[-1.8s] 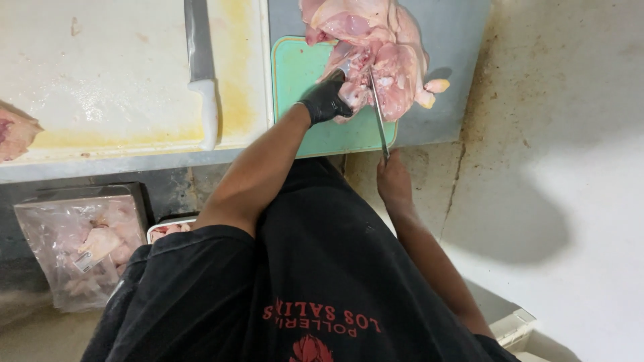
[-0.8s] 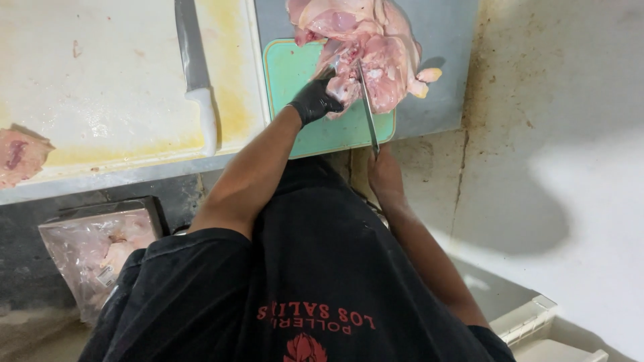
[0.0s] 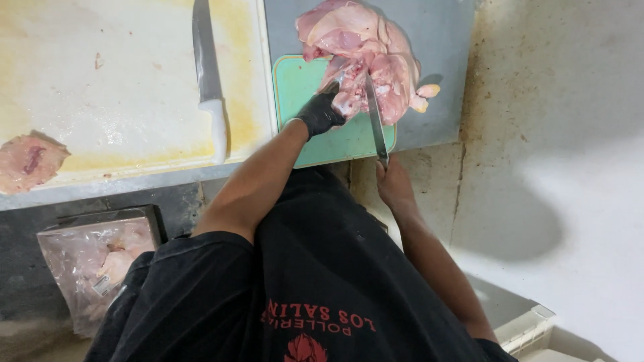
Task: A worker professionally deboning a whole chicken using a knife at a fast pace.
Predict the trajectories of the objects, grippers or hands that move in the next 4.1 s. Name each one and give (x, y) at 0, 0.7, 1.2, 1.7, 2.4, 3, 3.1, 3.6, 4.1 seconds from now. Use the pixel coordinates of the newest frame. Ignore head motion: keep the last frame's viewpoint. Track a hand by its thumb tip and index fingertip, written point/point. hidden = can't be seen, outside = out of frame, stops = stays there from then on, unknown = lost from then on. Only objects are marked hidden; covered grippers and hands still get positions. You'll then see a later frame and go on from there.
whole raw chicken: (364, 60) (366, 60) (365, 63) (362, 66) (366, 67) (368, 56) (371, 54) (366, 53) (379, 48)
long steel knife with dark handle: (378, 131) (376, 145) (373, 149) (371, 142) (361, 145) (369, 128) (375, 129) (416, 152) (457, 123)
left hand: (352, 124)/(349, 105) (343, 120)/(336, 89) (348, 117)/(344, 96) (346, 124)/(343, 107) (347, 118)/(341, 94) (339, 95)/(329, 80) (346, 103)/(329, 85) (328, 94)/(311, 80) (346, 56)/(335, 69)
right hand: (383, 160)/(386, 163) (379, 176)/(384, 179) (373, 182)/(378, 186) (372, 172)/(377, 175) (361, 172)/(363, 180) (369, 157)/(373, 159) (368, 158)/(373, 159) (411, 174)/(412, 178) (459, 148)/(461, 155)

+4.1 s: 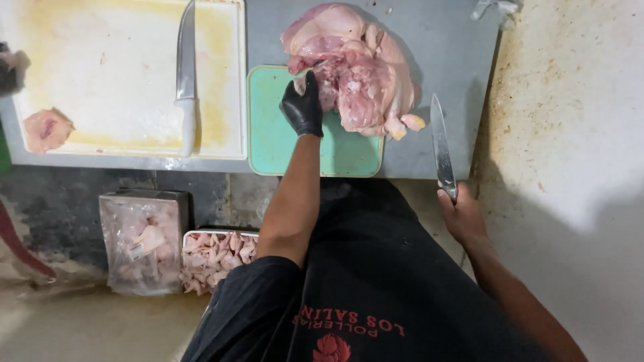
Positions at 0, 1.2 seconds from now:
whole raw chicken: (350, 70) (325, 129)
long steel knife with dark handle: (444, 161) (434, 175)
left hand: (309, 75)/(305, 88) (381, 73)/(346, 55)
right hand: (441, 190)/(448, 199) (437, 204)/(435, 199)

